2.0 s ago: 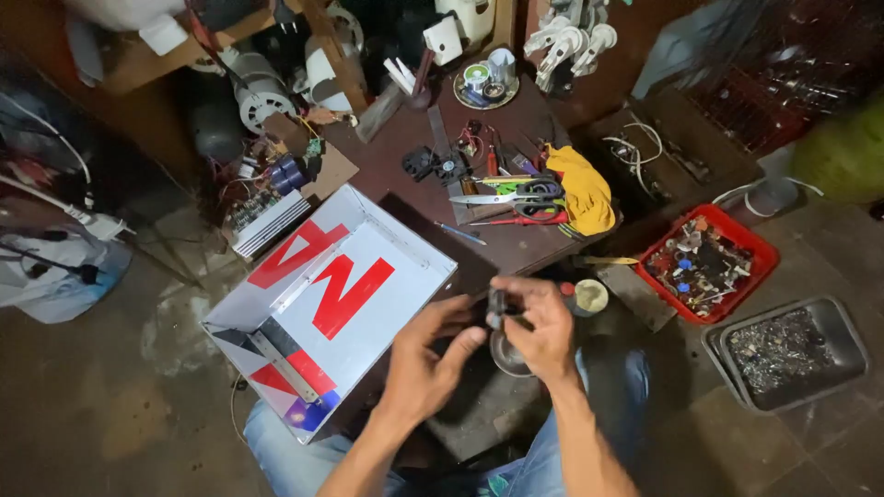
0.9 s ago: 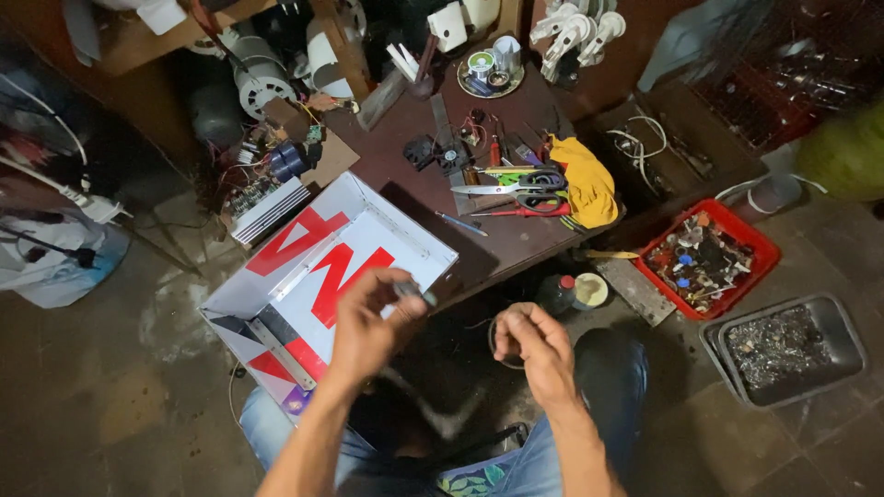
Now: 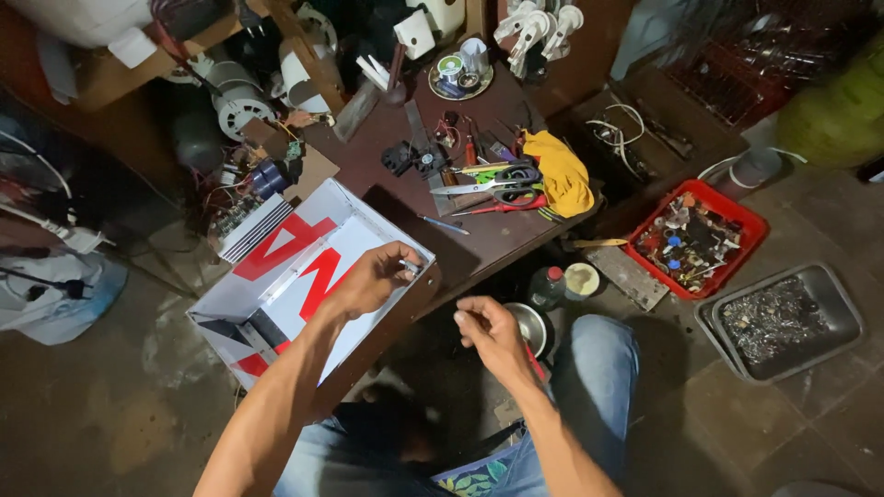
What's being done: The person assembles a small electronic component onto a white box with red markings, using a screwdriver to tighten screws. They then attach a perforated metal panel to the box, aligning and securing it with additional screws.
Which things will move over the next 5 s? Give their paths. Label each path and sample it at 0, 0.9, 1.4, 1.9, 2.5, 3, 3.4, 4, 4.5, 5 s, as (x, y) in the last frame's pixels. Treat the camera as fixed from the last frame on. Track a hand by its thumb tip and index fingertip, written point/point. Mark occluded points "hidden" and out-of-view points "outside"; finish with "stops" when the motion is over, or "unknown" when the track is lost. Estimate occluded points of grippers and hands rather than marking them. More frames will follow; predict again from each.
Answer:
small black switch with gray button: (409, 266) (423, 275) (424, 278) (422, 277) (413, 271) stops
white box with red letters and a perforated brown side: (312, 297) (310, 288) (308, 290) (292, 283) (256, 259) (255, 250) (257, 248) (258, 247) (282, 245) (289, 247)
left hand: (414, 277)/(421, 263) (407, 269)/(416, 255) (415, 272)/(413, 261) (408, 279)/(411, 262) (403, 317)/(413, 266) (396, 311)/(404, 258) (401, 310)/(406, 263) (420, 307)/(414, 263) (433, 293)/(417, 270) (429, 289)/(413, 269)
right hand: (459, 314)/(459, 308) (429, 288)/(444, 267) (433, 290)/(447, 276) (432, 293)/(446, 261) (429, 268)/(420, 266) (443, 265)/(425, 265) (430, 259)/(418, 263) (429, 257)/(416, 267) (428, 260)/(423, 268) (428, 260)/(427, 268)

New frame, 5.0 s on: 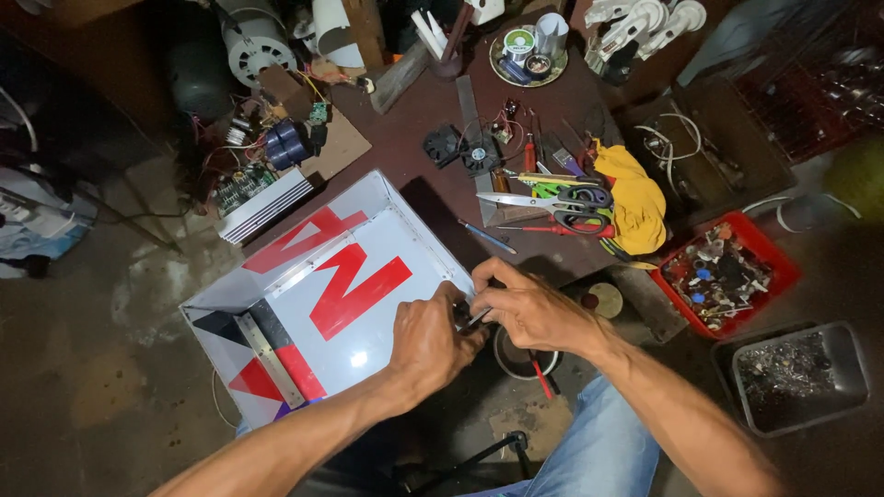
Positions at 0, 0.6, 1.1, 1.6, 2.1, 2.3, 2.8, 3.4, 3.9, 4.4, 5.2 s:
small black switch with gray button: (463, 313) (462, 314) (462, 315) (464, 315) (463, 315) (463, 315) (463, 314) (462, 313) (464, 315) (464, 315) (430, 283)
left hand: (477, 338)/(457, 306) (475, 339)/(459, 309) (480, 347)/(459, 307) (480, 347)/(459, 309) (479, 339)/(459, 309) (481, 343)/(460, 306) (478, 343)/(462, 308) (461, 344)/(457, 308) (455, 343)/(456, 307) (473, 349)/(461, 304) (419, 287)/(421, 275)
right hand: (484, 307)/(481, 318) (484, 308)/(483, 318) (484, 309)/(482, 319) (482, 309)/(487, 319) (484, 307)/(496, 321) (483, 310)/(486, 320) (482, 310)/(481, 318) (482, 311)/(481, 320) (482, 346)/(492, 335) (483, 336)/(481, 333) (478, 327)/(485, 318)

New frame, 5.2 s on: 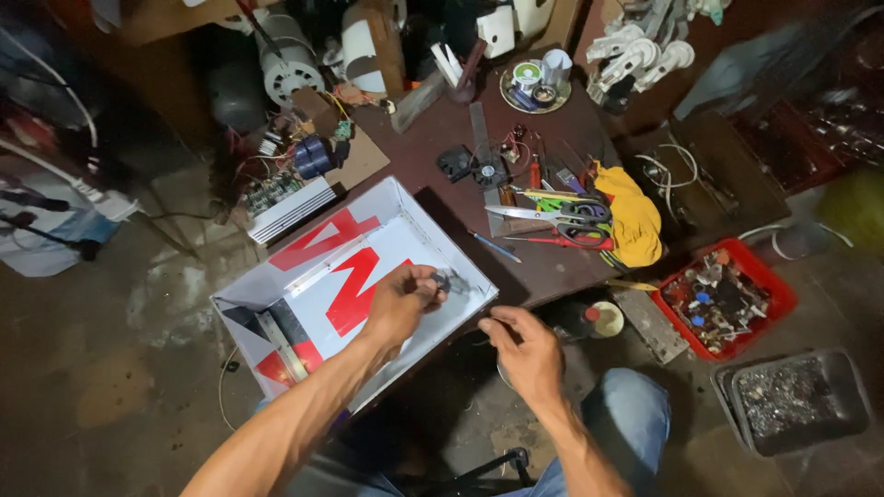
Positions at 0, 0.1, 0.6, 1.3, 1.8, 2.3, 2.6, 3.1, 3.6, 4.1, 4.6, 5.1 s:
small black switch with gray button: (442, 282) (434, 281) (497, 377) (504, 403) (503, 423) (503, 420) (505, 421) (507, 421) (516, 457) (516, 465) (517, 463) (516, 434)
left hand: (432, 284)/(434, 274) (423, 284)/(429, 275) (481, 385)/(488, 366) (488, 414)/(489, 382) (491, 433)/(487, 408) (491, 428)/(458, 393) (492, 428)/(456, 410) (494, 428)/(463, 409) (499, 455)/(479, 434) (501, 461)/(479, 444) (508, 456)/(483, 447) (510, 450)/(478, 406)
right hand: (486, 322)/(493, 314) (501, 329)/(504, 314) (527, 380)/(516, 369) (532, 413)/(528, 395) (530, 430)/(531, 420) (534, 428)/(531, 416) (537, 429)/(533, 417) (537, 433)/(541, 421) (545, 485)/(527, 424) outside/(535, 437) (528, 488)/(541, 448) (532, 441)/(529, 405)

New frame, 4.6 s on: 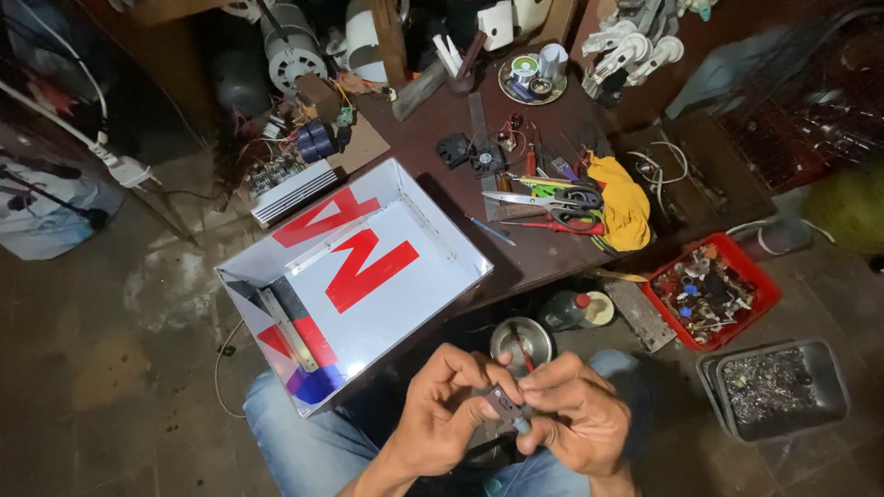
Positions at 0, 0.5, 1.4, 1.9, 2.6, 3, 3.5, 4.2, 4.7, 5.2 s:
small black switch with gray button: (506, 407) (505, 383) (372, 326) (385, 280) (398, 266) (394, 274) (387, 292) (392, 296) (385, 275) (399, 283)
red-handled screwdriver: hidden hidden hidden hidden (566, 109) (447, 311) (450, 329) (437, 334) (542, 221) (544, 196)
left hand: (497, 397)/(474, 391) (499, 393)/(471, 354) (357, 315)/(363, 301) (376, 280)/(382, 260) (387, 260)/(403, 239) (384, 280)/(404, 255) (368, 300)/(401, 273) (375, 299)/(401, 284) (367, 272)/(384, 251) (380, 278)/(399, 260)
right hand: (516, 433)/(529, 397) (520, 394)/(518, 362) (614, 222)/(608, 211) (581, 169)/(584, 167) (571, 137)/(570, 111) (482, 333)/(465, 293) (477, 342)/(463, 307) (457, 337)/(478, 364) (544, 219)/(550, 248) (547, 177)/(548, 168)

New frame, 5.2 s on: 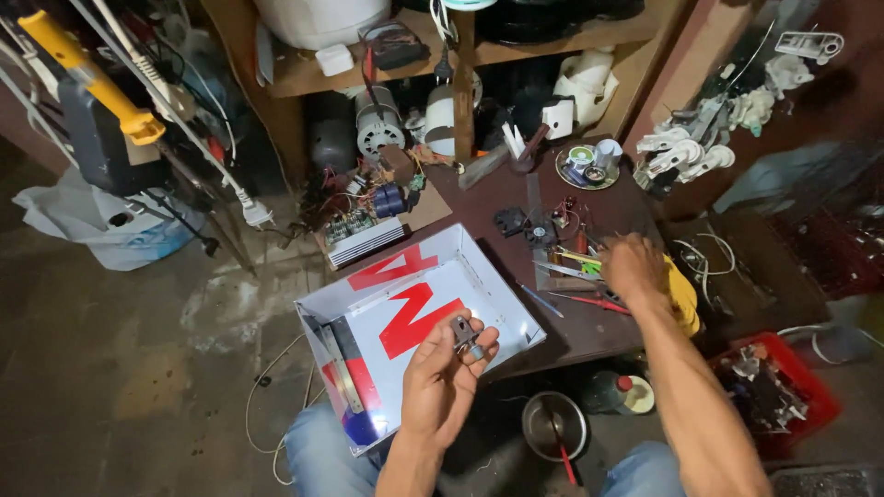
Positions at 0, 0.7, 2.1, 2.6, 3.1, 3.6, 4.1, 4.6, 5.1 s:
small black switch with gray button: (466, 337) (519, 371) (533, 386) (535, 389) (530, 387) (491, 355) (480, 361) (500, 384) (506, 393)
red-handled screwdriver: (603, 273) (605, 244) stops
left hand: (451, 330)/(468, 316) (512, 394)/(510, 344) (535, 404)/(526, 365) (539, 411)/(525, 373) (529, 407)/(522, 368) (479, 364)/(500, 341) (470, 366)/(498, 346) (485, 386)/(515, 365) (508, 415)/(497, 373)
right hand: (602, 257)/(603, 250) (522, 402)/(530, 359) (535, 411)/(543, 384) (544, 407)/(542, 383) (533, 409)/(540, 385) (547, 378)/(555, 343) (535, 391)/(524, 377) (535, 397)/(528, 401) (564, 396)/(558, 414)

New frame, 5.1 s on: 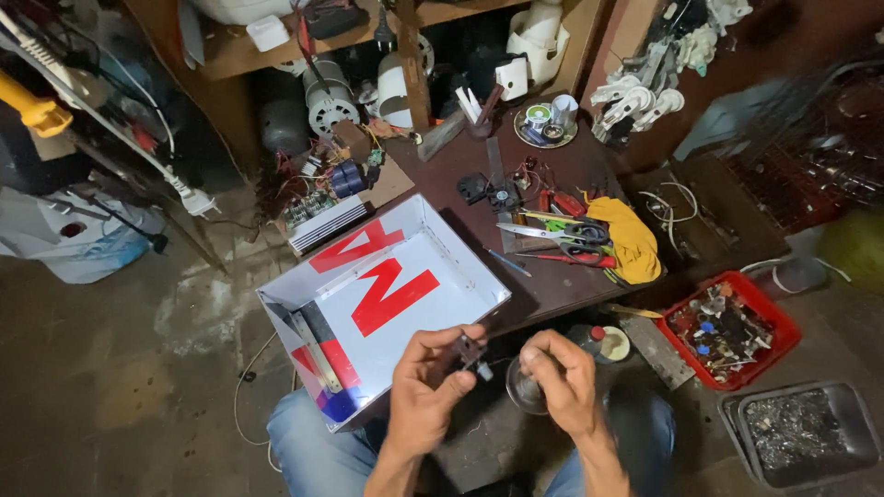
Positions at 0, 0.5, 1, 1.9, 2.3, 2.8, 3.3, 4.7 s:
small black switch with gray button: (471, 355) (449, 296) (472, 296) (488, 309) (496, 315) (488, 304) (485, 304) (453, 277)
left hand: (473, 375)/(461, 336) (458, 304)/(446, 286) (488, 298)/(474, 288) (481, 308)/(475, 294) (490, 310)/(484, 300) (489, 344)/(483, 303) (471, 339)/(477, 294) (434, 299)/(450, 266)
right hand: (531, 351)/(528, 369) (520, 348)/(519, 350) (497, 330)/(499, 323) (489, 324)/(509, 313) (490, 328)/(498, 304) (502, 326)/(507, 287) (486, 332)/(496, 298) (456, 309)/(479, 286)

